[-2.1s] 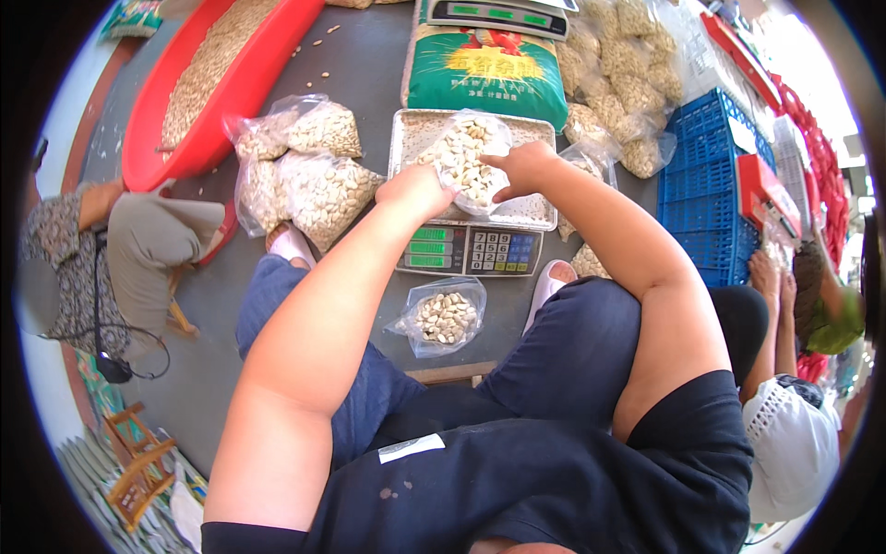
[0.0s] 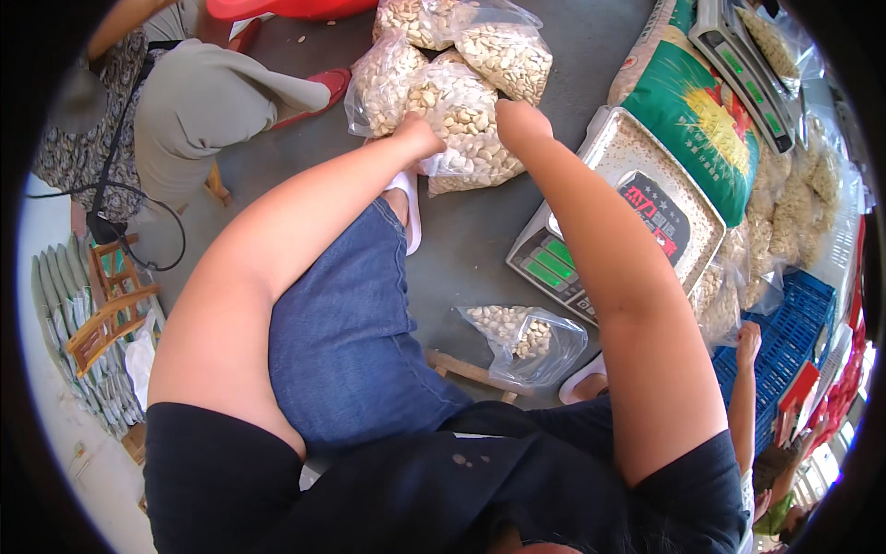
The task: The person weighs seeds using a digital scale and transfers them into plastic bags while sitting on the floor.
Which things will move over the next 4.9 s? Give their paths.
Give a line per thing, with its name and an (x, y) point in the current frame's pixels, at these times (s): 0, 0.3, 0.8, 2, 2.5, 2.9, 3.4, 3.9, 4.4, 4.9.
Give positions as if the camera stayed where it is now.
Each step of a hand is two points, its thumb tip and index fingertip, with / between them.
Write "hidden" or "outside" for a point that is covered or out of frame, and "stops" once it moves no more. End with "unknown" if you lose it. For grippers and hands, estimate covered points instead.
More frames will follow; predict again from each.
clear plastic bag of seeds: (464, 132) (510, 159) (661, 181) (715, 258) (681, 243) (693, 274) (654, 228) (652, 211) (653, 200) (653, 200)
left hand: (439, 141)/(415, 123) (450, 146)/(445, 130) (719, 14)/outside (755, 204)/(758, 183) (674, 196)/(674, 172) (769, 241)/(763, 232) (639, 214)/(635, 201) (650, 204)/(641, 191) (664, 182)/(664, 184) (685, 205)/(680, 195)
right hand: (495, 117)/(504, 115) (575, 137)/(576, 140) (716, 192)/(700, 186) (782, 264)/(770, 258) (747, 250)/(748, 245) (724, 238)/(723, 228) (665, 254)/(669, 258) (671, 218)/(679, 219) (683, 194)/(668, 187) (686, 207)/(677, 193)

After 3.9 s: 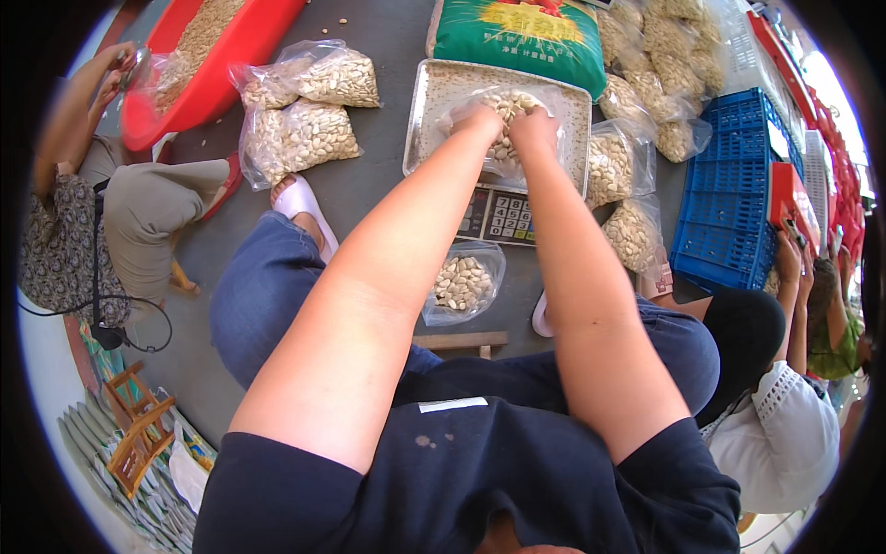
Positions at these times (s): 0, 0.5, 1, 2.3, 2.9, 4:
left hand: (496, 116)/(486, 113) (494, 92)/(502, 94) (501, 93)/(501, 90) (501, 100)/(505, 96) (458, 231)/(464, 223) (387, 234)/(389, 200)
right hand: (519, 115)/(533, 113) (515, 89)/(508, 95) (512, 95)/(500, 91) (517, 102)/(506, 98) (473, 233)/(464, 228) (499, 110)/(503, 104)

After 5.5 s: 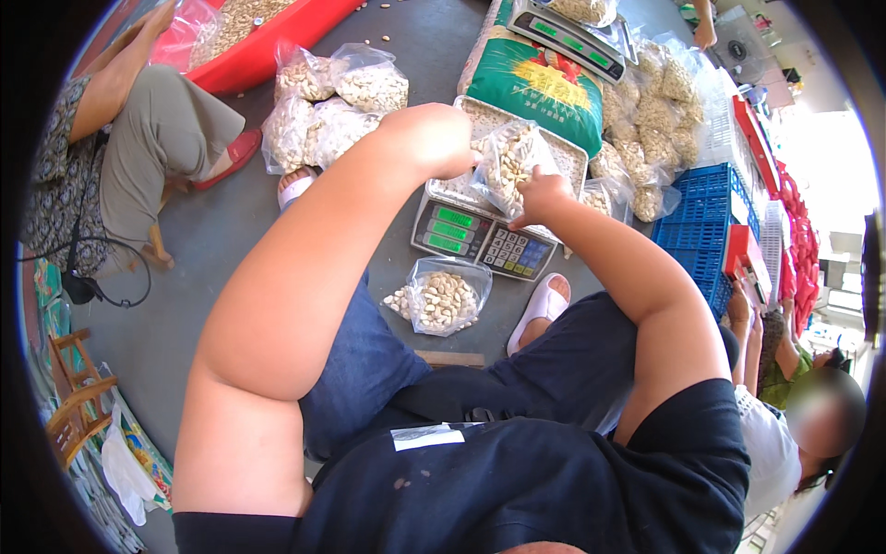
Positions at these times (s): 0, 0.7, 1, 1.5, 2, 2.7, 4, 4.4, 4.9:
clear plastic bag of seeds: (515, 166) (629, 186) (663, 241) (618, 241) (624, 235) stops
clear plastic bag of seeds: (346, 136) (346, 136) (346, 136) (361, 164) (364, 162) (410, 91) (522, 159) (534, 166) (512, 155)
left hand: (469, 160)/(452, 150) (473, 153)/(459, 140) (448, 138)/(435, 127) (349, 126)/(319, 119) (337, 139)/(342, 133) (441, 15)/(447, 11) (494, 147)/(464, 128) (530, 140)/(538, 136) (520, 164)/(514, 160)
right hand: (516, 227)/(526, 192) (678, 184)/(683, 199) (692, 221)/(693, 236) (635, 224)/(636, 237) (602, 178)/(601, 188) (593, 177)/(585, 171) (559, 184)/(559, 189) (583, 182)/(561, 173) (525, 167)/(531, 163)

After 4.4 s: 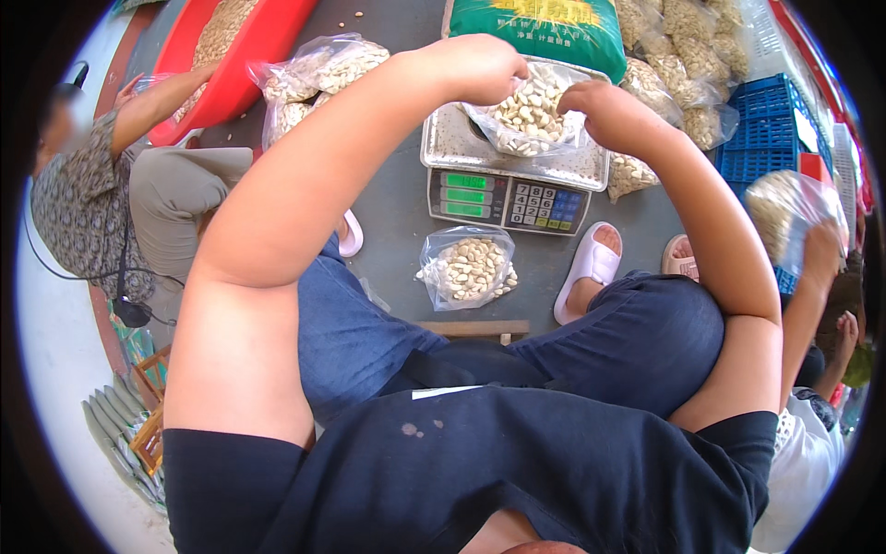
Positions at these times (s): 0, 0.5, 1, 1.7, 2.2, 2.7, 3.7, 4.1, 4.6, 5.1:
clear plastic bag of seeds: (526, 111) (514, 99) (527, 92) (527, 92) (527, 92) (527, 92) (528, 97) (526, 106) (521, 103) (513, 106)
left hand: (504, 83)/(518, 74) (525, 107)/(520, 104) (516, 97)/(515, 93) (528, 68)/(540, 72) (530, 85)/(542, 79) (456, 222)/(466, 216) (330, 212)/(325, 183) (375, 163)/(352, 162) (368, 150)/(357, 147) (364, 158)/(368, 143)
right hand: (594, 118)/(564, 112) (534, 109)/(542, 102) (542, 83)/(561, 85) (540, 74)/(529, 75) (545, 87)/(538, 83) (466, 223)/(462, 224) (526, 105)/(539, 92) (546, 67)/(559, 65) (544, 69)/(561, 68) (506, 138)/(510, 140)

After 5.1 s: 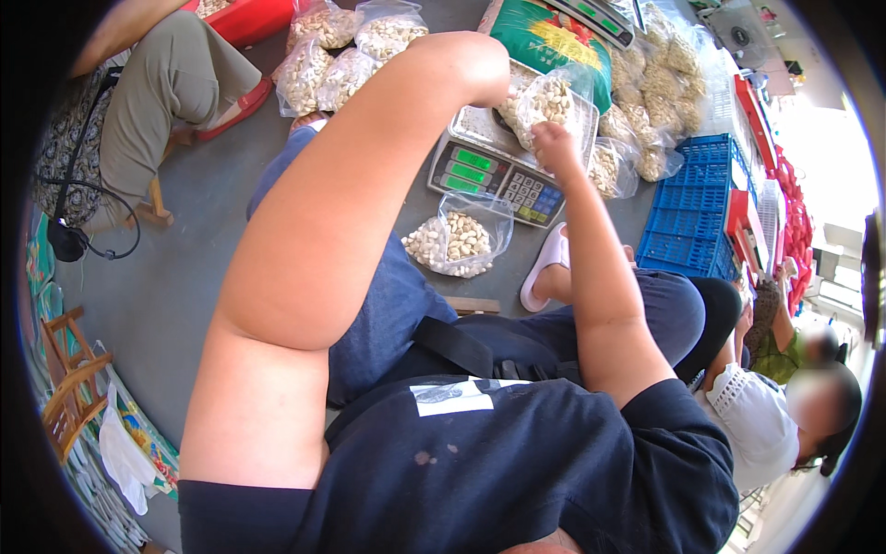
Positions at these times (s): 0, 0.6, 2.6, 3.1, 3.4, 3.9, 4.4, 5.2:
clear plastic bag of seeds: (543, 108) (547, 110) (566, 109) (563, 110) (649, 138) (674, 207) (629, 178) hidden
clear plastic bag of seeds: (346, 79) (346, 79) (346, 79) (346, 79) (346, 79) (346, 79) (346, 79) (383, 40)
left hand: (482, 91)/(476, 84) (483, 90)/(471, 86) (513, 108)/(488, 100) (528, 122)/(507, 85) (568, 74)/(570, 75) (575, 100)/(565, 86) (489, 214)/(488, 187) (435, 172)/(419, 136)
right hand: (530, 131)/(529, 134) (552, 109)/(559, 113) (515, 185)/(514, 181) (569, 138)/(575, 138) (661, 149)/(661, 162) (689, 194)/(687, 205) (586, 116)/(583, 100) (431, 34)/(434, 36)

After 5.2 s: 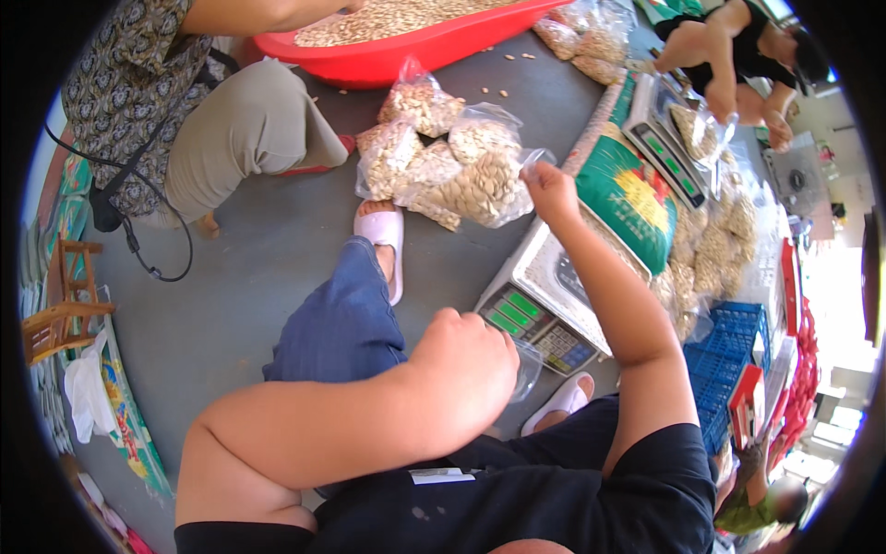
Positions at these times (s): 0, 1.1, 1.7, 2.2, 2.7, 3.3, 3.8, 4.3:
clear plastic bag of seeds: (485, 187) (631, 312) (617, 303) (644, 308) (602, 281) stops
left hand: (497, 387)/(494, 343) (620, 310)/(620, 298) (598, 269)/(600, 261) (607, 306)/(606, 308) (598, 279)/(594, 276) (587, 247)/(581, 248) (625, 251)/(628, 257) (563, 307)/(568, 305)
right hand: (528, 176)/(530, 177) (657, 293)/(659, 291) (628, 309)/(628, 302) (646, 303)/(641, 299) (607, 285)/(608, 285) (601, 250)/(604, 251) (632, 256)/(623, 250) (569, 314)/(564, 304)

